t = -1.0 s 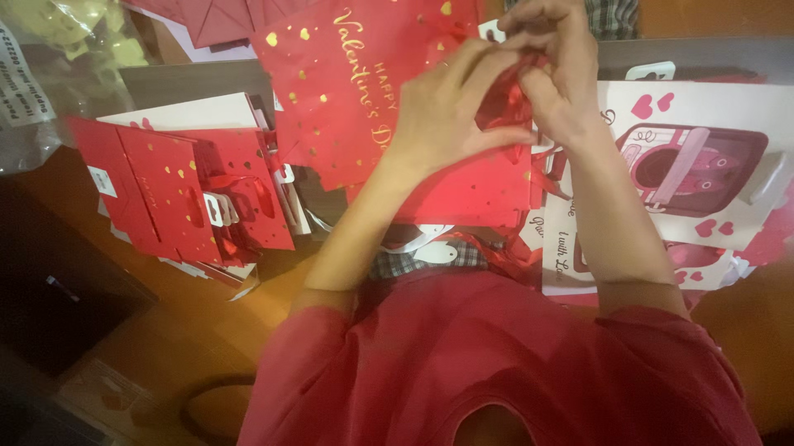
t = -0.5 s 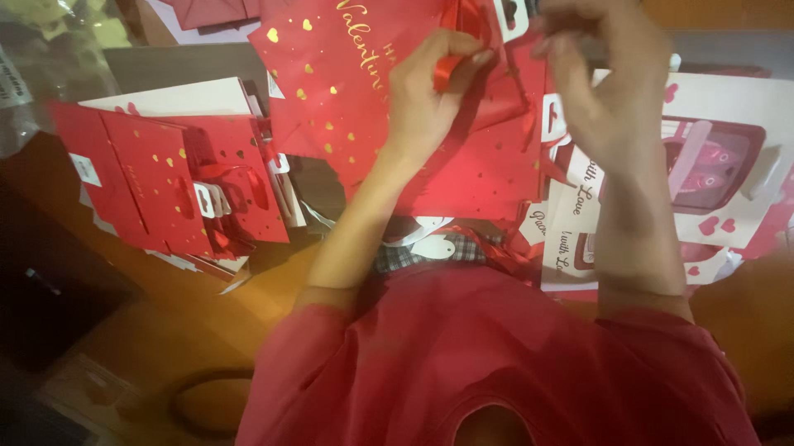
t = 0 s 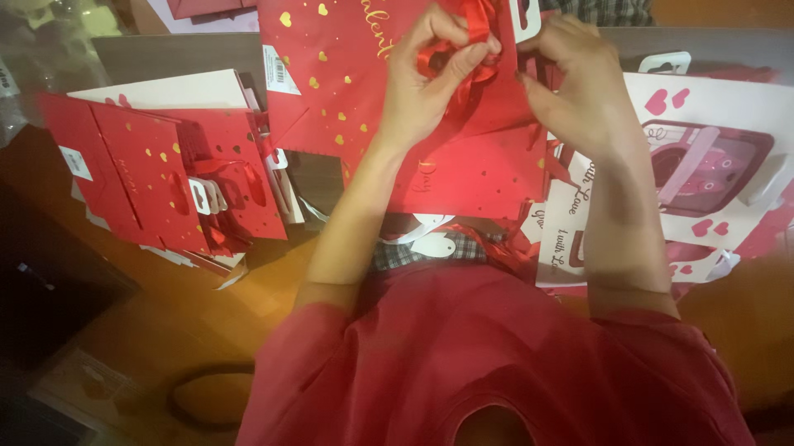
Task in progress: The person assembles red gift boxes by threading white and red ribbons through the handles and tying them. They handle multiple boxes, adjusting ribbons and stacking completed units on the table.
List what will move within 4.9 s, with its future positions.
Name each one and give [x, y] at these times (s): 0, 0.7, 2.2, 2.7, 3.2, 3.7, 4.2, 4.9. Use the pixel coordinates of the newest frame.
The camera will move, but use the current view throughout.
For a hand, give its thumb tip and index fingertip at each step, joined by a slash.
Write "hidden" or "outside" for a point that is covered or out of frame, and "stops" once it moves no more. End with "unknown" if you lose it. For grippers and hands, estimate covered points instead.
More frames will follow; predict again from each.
red Valentine's gift bag with ribbon handles: [391, 59] [387, 61] [365, 94] [366, 79] [362, 74] [363, 60] [352, 71] [361, 77]
red gift tag with pink heart: hidden hidden hidden hidden [507, 152] [480, 62] [482, 72] [467, 82]
left hand: [482, 47]/[467, 49] [462, 73]/[468, 59] [440, 54]/[436, 60] [430, 30]/[425, 29] [415, 134]/[411, 113] [456, 65]/[444, 51] [464, 102]/[479, 83] [439, 60]/[421, 6]
right hand: [530, 77]/[524, 62] [510, 63]/[520, 54] [442, 202]/[439, 195] [437, 205]/[421, 191] [484, 140]/[473, 138] [498, 44]/[485, 19] [490, 64]/[479, 40] [483, 58]/[469, 35]

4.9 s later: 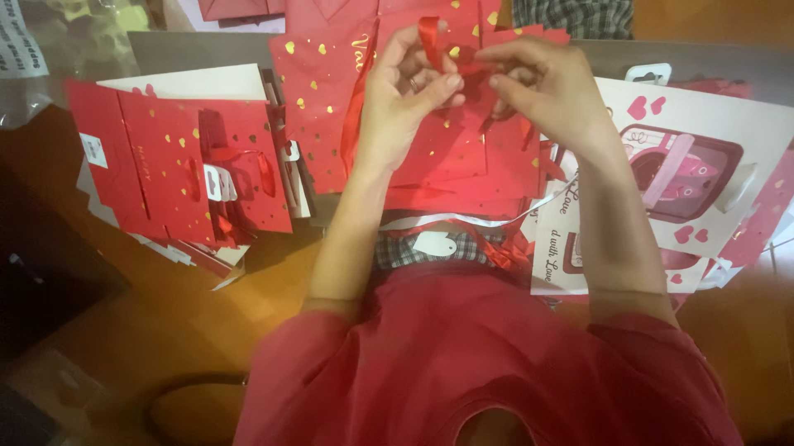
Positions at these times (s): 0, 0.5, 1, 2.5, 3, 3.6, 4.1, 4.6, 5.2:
red Valentine's gift bag with ribbon handles: [378, 89] [378, 91] [377, 86] [403, 66] [404, 69] stops
red gift tag with pink heart: [479, 99] [486, 115] [484, 113] [511, 87] [505, 96] [504, 96] [515, 100] [514, 103] [509, 101]
left hand: [455, 77]/[441, 26] [455, 86]/[444, 50] [459, 79]/[457, 63] [479, 46]/[488, 28] [501, 61]/[501, 37] [496, 57]/[497, 44] [489, 56]/[493, 41] [491, 60]/[497, 45] [496, 73]/[507, 52]
right hand: [496, 78]/[483, 56] [491, 80]/[487, 68] [494, 74]/[484, 60] [521, 52]/[525, 20] [517, 58]/[516, 45] [515, 62]/[514, 50] [524, 54]/[527, 49] [521, 57]/[524, 59] [520, 50]/[527, 51]

